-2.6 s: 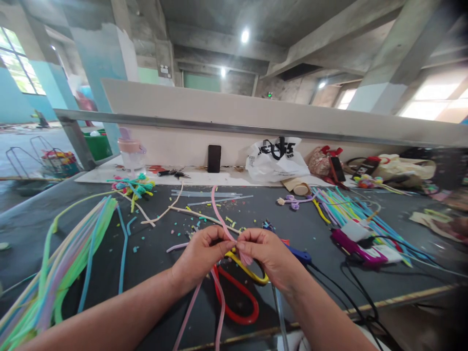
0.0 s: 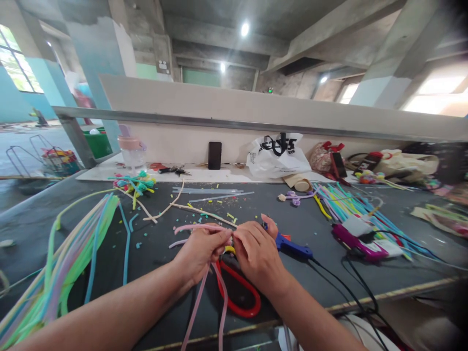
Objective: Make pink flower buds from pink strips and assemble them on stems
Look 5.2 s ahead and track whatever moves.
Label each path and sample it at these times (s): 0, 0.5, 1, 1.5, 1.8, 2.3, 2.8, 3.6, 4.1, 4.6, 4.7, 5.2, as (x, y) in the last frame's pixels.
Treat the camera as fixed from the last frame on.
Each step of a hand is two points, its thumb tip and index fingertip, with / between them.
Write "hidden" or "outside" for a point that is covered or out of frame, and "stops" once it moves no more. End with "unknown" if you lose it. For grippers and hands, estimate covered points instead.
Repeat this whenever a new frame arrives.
pink pipe-cleaner bud with long straight stem: (229, 232) (232, 238) (234, 237) (229, 236) (230, 236) (237, 242) (236, 239) (231, 239) (235, 243) (236, 242) (235, 241) (232, 239)
left hand: (235, 232)/(230, 241) (237, 237)/(233, 239) (240, 238)/(235, 239) (237, 235)/(229, 244) (236, 235)/(231, 242) (241, 241)/(238, 243) (241, 240)/(235, 247) (238, 238)/(232, 247) (241, 243)/(239, 245) (240, 244)/(237, 246) stops
right hand: (239, 237)/(234, 243) (235, 239)/(243, 253) (237, 241)/(237, 247) (239, 241)/(236, 248) (237, 239)/(237, 250) (238, 243)/(241, 250) (242, 243)/(241, 251) (241, 243)/(238, 252) (236, 247)/(239, 255) (238, 246)/(240, 253) (238, 245)/(240, 253) (242, 245)/(241, 253)

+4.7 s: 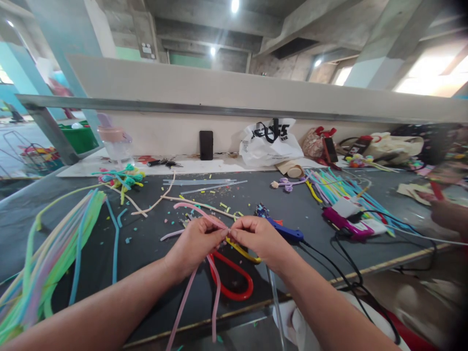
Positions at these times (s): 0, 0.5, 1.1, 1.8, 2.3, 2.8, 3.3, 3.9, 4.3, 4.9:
pink pipe-cleaner bud with long straight stem: (227, 229) (224, 227) (230, 234) (228, 232) (224, 229) (230, 234) (236, 231) (243, 222) (228, 221) (225, 219)
left hand: (231, 231)/(229, 235) (231, 230)/(225, 235) (232, 232)/(228, 235) (235, 234)/(228, 235) (234, 232)/(225, 242) (234, 230)/(229, 237) (222, 216)/(226, 226) (213, 216)/(210, 191) (221, 223)/(224, 228) (226, 222)/(224, 226)
right hand: (229, 233)/(231, 240) (233, 232)/(233, 240) (229, 229)/(237, 247) (232, 237)/(235, 244) (236, 234)/(235, 244) (231, 230)/(237, 247) (238, 232)/(239, 237) (246, 224)/(246, 229) (238, 218)/(230, 230) (225, 221)/(226, 222)

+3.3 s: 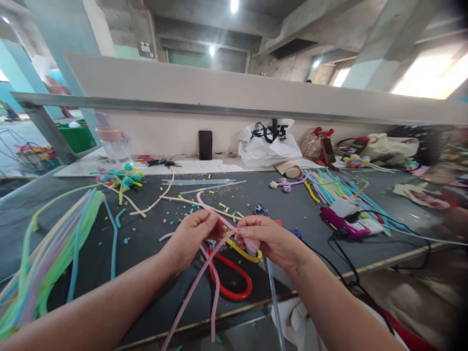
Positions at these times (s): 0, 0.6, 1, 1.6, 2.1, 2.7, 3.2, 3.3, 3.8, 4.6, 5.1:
pink pipe-cleaner bud with long straight stem: (235, 231) (243, 223) (228, 221) (224, 219) (226, 223) (221, 218) (227, 218) (225, 219) (228, 231) (226, 220) (228, 221)
left hand: (222, 217)/(225, 227) (212, 216)/(209, 191) (220, 223)/(224, 229) (225, 222)/(223, 227) (227, 228)/(224, 233) (222, 220)/(221, 227) (223, 222)/(224, 227) (224, 221)/(224, 229) (225, 233)/(225, 239) (225, 223)/(225, 228) (229, 223)/(225, 233)
right hand: (238, 233)/(238, 237) (246, 225)/(246, 229) (238, 218)/(229, 230) (224, 221)/(226, 222) (225, 224)/(224, 224) (220, 220)/(223, 222) unknown

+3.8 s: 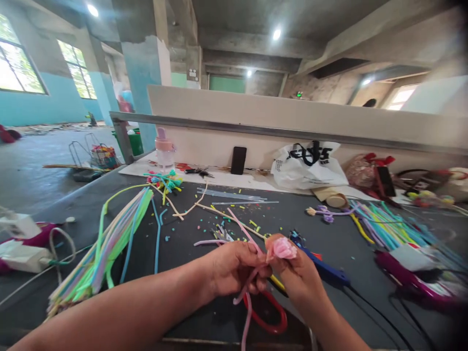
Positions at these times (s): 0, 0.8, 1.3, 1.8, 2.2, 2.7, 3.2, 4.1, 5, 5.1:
pink pipe-cleaner bud with long straight stem: (269, 255) (265, 243) (266, 245) (267, 250) (262, 245) (259, 236) (265, 239) (266, 238) (264, 240) (263, 241)
left hand: (269, 257)/(266, 263) (263, 246)/(262, 251) (268, 247)/(263, 256) (267, 253)/(260, 259) (260, 248)/(261, 253) (258, 239)/(260, 245) (264, 240)/(262, 250) (261, 238)/(259, 248) (261, 243)/(257, 250) (260, 245)/(255, 250)
right hand: (264, 251)/(266, 259) (265, 241)/(262, 246) (263, 244)/(261, 247) (266, 247)/(265, 251) (258, 246)/(261, 247) (266, 241)/(263, 240) (262, 239)/(261, 244) (270, 240)/(269, 235) (261, 240)/(258, 239) (261, 241)/(258, 243)

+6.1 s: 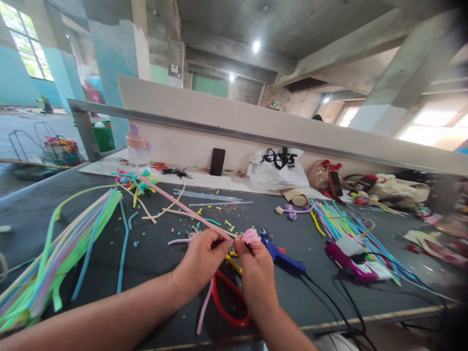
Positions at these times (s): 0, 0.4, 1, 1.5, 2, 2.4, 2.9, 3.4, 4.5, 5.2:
pink pipe-cleaner bud with long straight stem: (239, 241) (244, 243) (235, 235) (218, 216) (220, 217) (229, 239) (227, 234) (224, 228) (221, 228) (221, 225)
pink pipe-cleaner bud with curved stem: (210, 291) (210, 291) (210, 291) (210, 291) (210, 260) (212, 260) (243, 242) (243, 218) (228, 222) (232, 220)
pale pink pipe-cleaner bud with stem: (182, 241) (182, 241) (182, 241) (182, 241) (232, 243) (252, 244) (248, 227) (273, 231) (244, 229) (246, 226)
left hand: (233, 240)/(234, 246) (237, 247)/(230, 254) (233, 231)/(231, 238) (220, 216)/(215, 222) (217, 216)/(215, 221) (233, 240)/(233, 241) (230, 234)/(236, 231) (225, 229)/(231, 228) (234, 235)/(235, 230) (233, 232)/(235, 233)
right hand: (234, 238)/(235, 246) (238, 242)/(236, 248) (237, 235)/(235, 234) (225, 250)/(219, 251) (234, 236)/(231, 232) (243, 234)/(237, 234) (230, 242)/(229, 227) (267, 233)/(269, 228) (229, 240)/(229, 242) (229, 241)/(231, 243)

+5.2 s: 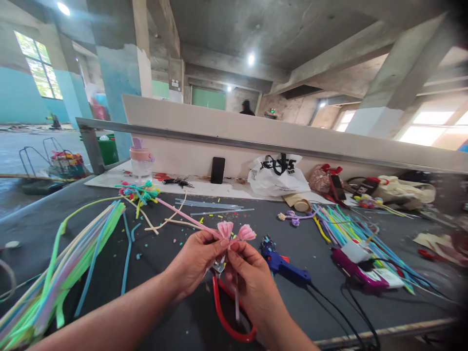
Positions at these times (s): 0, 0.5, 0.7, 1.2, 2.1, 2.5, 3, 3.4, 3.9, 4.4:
pink pipe-cleaner bud with long straight stem: (221, 235) (222, 235) (221, 235) (221, 236) (222, 235) (221, 236) (227, 241) (220, 232) (228, 248) (232, 250)
pink pipe-cleaner bud with curved stem: (228, 230) (228, 228) (227, 229) (228, 231) (229, 231) (228, 230) (234, 238) (228, 229) (241, 247) (244, 245)
left hand: (233, 242)/(235, 243) (233, 244)/(235, 246) (233, 244)/(235, 246) (232, 243)/(234, 241) (232, 243)/(234, 246) (232, 242)/(235, 246) (239, 249)/(241, 250) (228, 235)/(231, 235) (224, 252)/(233, 250) (229, 256)/(233, 250)
right hand: (230, 251)/(232, 252) (229, 251)/(231, 253) (229, 249)/(230, 252) (230, 251)/(232, 250) (229, 250)/(231, 251) (229, 249)/(230, 250) (237, 245)/(236, 240) (231, 248)/(234, 248) (234, 253)/(234, 247) (239, 241)/(230, 249)

